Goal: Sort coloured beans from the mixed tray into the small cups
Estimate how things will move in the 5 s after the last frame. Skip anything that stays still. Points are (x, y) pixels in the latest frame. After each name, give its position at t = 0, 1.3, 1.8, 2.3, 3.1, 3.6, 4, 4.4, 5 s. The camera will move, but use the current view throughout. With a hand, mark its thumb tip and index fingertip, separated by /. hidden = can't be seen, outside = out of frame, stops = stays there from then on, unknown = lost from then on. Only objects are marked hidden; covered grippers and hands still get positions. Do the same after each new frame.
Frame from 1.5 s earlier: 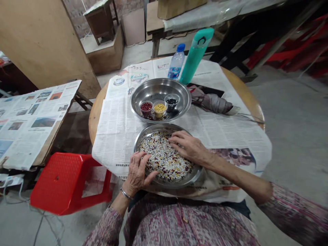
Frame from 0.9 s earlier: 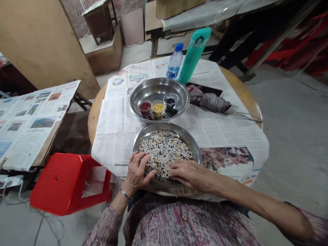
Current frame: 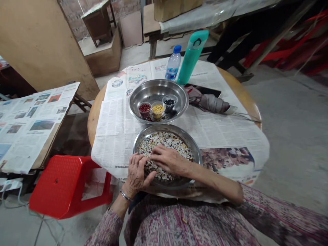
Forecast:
left hand: (154, 171)/(150, 160) (154, 171)/(154, 165) (155, 171)/(154, 166) (155, 171)/(153, 167) (157, 175)/(148, 160) (156, 173)/(150, 161) (156, 172)/(152, 163) (161, 179)/(150, 159) (162, 180)/(151, 159)
right hand: (154, 162)/(151, 161) (158, 108)/(155, 110) (156, 109)/(154, 110) (162, 144)/(161, 147) (146, 165)/(143, 160) (165, 143)/(162, 140) (171, 176)/(172, 180) (154, 146)/(152, 141) (170, 155)/(166, 156)

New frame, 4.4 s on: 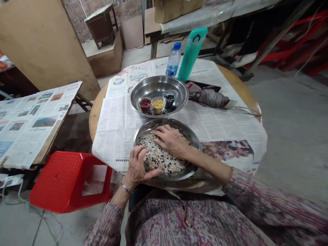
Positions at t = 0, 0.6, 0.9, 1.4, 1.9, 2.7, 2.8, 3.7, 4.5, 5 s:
right hand: (155, 140)/(152, 135) (171, 148)/(167, 149) (167, 153)/(160, 152) (169, 160)/(161, 163) (155, 142)/(152, 136) (184, 143)/(175, 140) unknown

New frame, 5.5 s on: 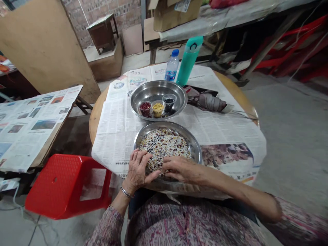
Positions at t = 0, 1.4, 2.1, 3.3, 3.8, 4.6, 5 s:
left hand: (159, 171)/(153, 157) (159, 170)/(152, 156) (158, 170)/(152, 156) (182, 151)/(181, 138) (157, 148)/(161, 148) (154, 154)/(154, 154) (146, 159)/(150, 160)
right hand: (164, 172)/(163, 175) (163, 146)/(157, 146) (160, 166)/(158, 166) (191, 154)/(183, 147) (191, 154)/(185, 149) (189, 154)/(183, 149) (155, 169)/(148, 167)

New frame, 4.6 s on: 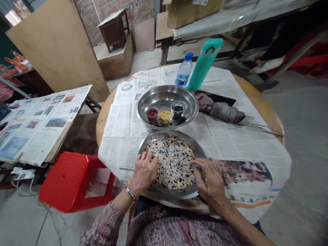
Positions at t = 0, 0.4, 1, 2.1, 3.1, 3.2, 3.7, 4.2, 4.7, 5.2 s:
left hand: (158, 164)/(159, 163) (150, 168)/(154, 170) (150, 167)/(154, 169) (151, 167)/(154, 169) (152, 168)/(154, 170) (152, 168)/(154, 170) (152, 167)/(154, 169) stops
right hand: (195, 168)/(189, 163) (158, 179)/(151, 176) (177, 148)/(169, 146) (173, 147)/(168, 144) (171, 174)/(163, 176) (170, 165)/(161, 166) (166, 162)/(160, 163) (169, 173)/(160, 175) (160, 161)/(156, 163) (167, 149)/(162, 150)

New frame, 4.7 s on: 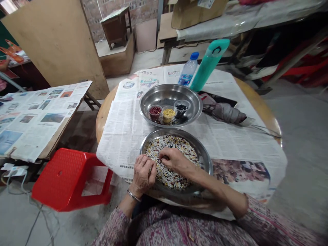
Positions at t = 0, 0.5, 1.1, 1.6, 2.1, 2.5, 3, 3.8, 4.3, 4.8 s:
left hand: (154, 165)/(156, 167) (153, 165)/(156, 165) (153, 164)/(156, 165) (152, 164)/(154, 162) (152, 164)/(155, 163) (152, 164)/(155, 163) (165, 172)/(167, 170) (190, 155)/(185, 139) (190, 180)/(190, 177) (170, 156)/(172, 148)
right hand: (162, 159)/(158, 161) (169, 147)/(163, 148) (166, 156)/(161, 157) (169, 157)/(164, 158) (175, 157)/(171, 159) (172, 178)/(168, 181) (191, 157)/(184, 155) (204, 163)/(200, 153) (209, 161)/(204, 151) (207, 161)/(202, 152)

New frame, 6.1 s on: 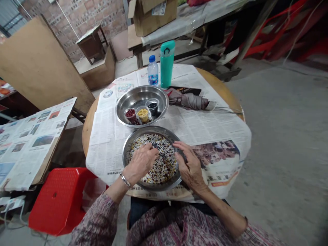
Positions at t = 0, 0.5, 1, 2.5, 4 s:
left hand: (156, 159)/(158, 158) (147, 147)/(151, 147) (142, 156)/(142, 148) (162, 165)/(166, 161) (155, 155)/(159, 148)

